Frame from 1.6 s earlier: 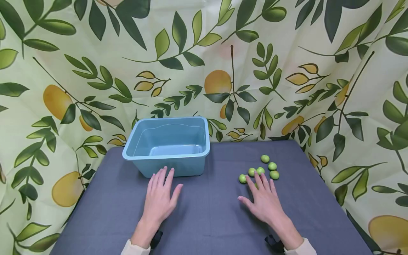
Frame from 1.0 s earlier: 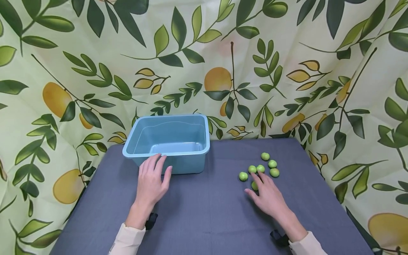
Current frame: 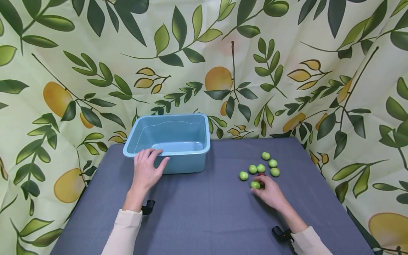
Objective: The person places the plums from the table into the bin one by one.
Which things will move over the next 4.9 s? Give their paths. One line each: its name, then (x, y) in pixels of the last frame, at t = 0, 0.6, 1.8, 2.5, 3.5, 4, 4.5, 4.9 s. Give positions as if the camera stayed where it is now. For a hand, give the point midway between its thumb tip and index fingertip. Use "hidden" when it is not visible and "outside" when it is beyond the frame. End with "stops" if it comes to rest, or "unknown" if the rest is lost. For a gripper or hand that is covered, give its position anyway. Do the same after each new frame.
light blue plastic bin: (169, 143) (169, 144) (174, 148) (179, 150) (183, 151) stops
green plum: (256, 186) (256, 187) (251, 183) (246, 175) (240, 161) (234, 154) (228, 149) (224, 147)
left hand: (166, 156) (167, 158) (173, 163) (179, 165) (184, 167) stops
right hand: (256, 187) (256, 188) (252, 183) (247, 176) (241, 160) (237, 152) (231, 147) (227, 145)

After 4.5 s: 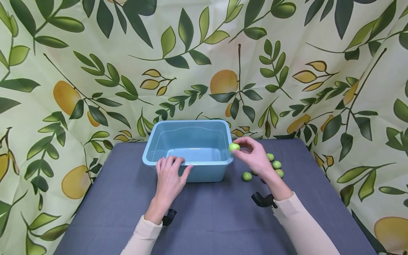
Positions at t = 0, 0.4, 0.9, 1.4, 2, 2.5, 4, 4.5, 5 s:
green plum: (234, 148) (230, 146) (211, 148) (192, 150) stops
right hand: (236, 147) (232, 145) (231, 144) (238, 149) (246, 158) (249, 167) (246, 181) (242, 180) (241, 177)

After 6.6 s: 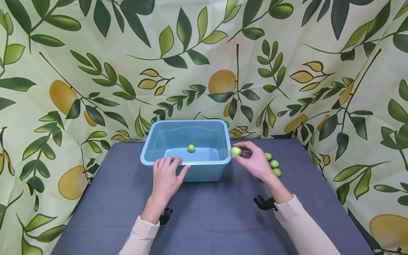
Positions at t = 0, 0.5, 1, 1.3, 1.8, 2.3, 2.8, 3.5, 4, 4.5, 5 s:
green plum: (236, 152) (229, 147) (225, 147) hidden hidden hidden (184, 148) stops
right hand: (235, 151) (229, 147) (226, 147) (226, 147) (231, 150) (239, 153) (251, 159) (261, 170) (263, 177) (263, 180) (261, 181)

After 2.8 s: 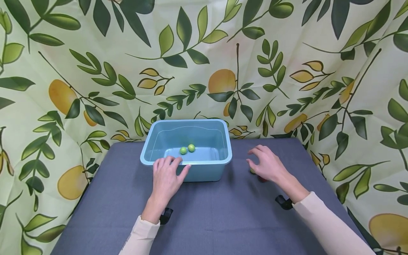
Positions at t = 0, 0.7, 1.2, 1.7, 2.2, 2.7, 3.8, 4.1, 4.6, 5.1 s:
dark red plum: (263, 178) (263, 178) (263, 178) (262, 177) (261, 179) (256, 180) (246, 176) (244, 173) (243, 168) (243, 163)
right hand: (251, 159) (261, 169) (263, 177) (263, 180) (261, 181) (256, 182) (246, 177) (245, 174) (245, 168) (245, 164)

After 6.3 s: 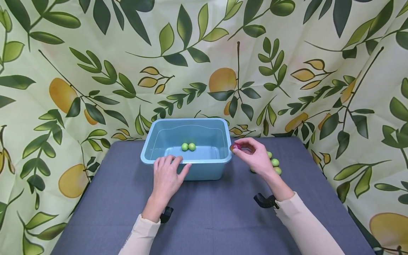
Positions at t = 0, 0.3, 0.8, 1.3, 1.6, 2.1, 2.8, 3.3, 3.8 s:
dark red plum: (235, 148) (231, 146) (227, 143) (211, 146) (201, 147) stops
right hand: (237, 147) (233, 145) (227, 142) (228, 142) (230, 145) (237, 149) (247, 155) (254, 158) (263, 161)

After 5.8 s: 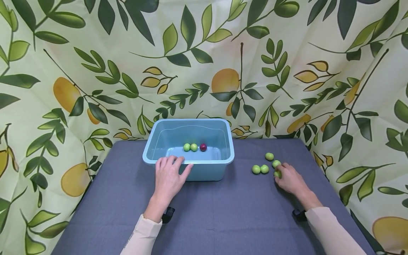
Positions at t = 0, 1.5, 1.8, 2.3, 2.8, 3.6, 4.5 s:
green plum: (278, 174) (262, 176) (259, 174) (256, 172) (251, 168) (246, 158) (240, 150)
right hand: (279, 175) (263, 176) (261, 175) (257, 172) (253, 168) (247, 157) (241, 148)

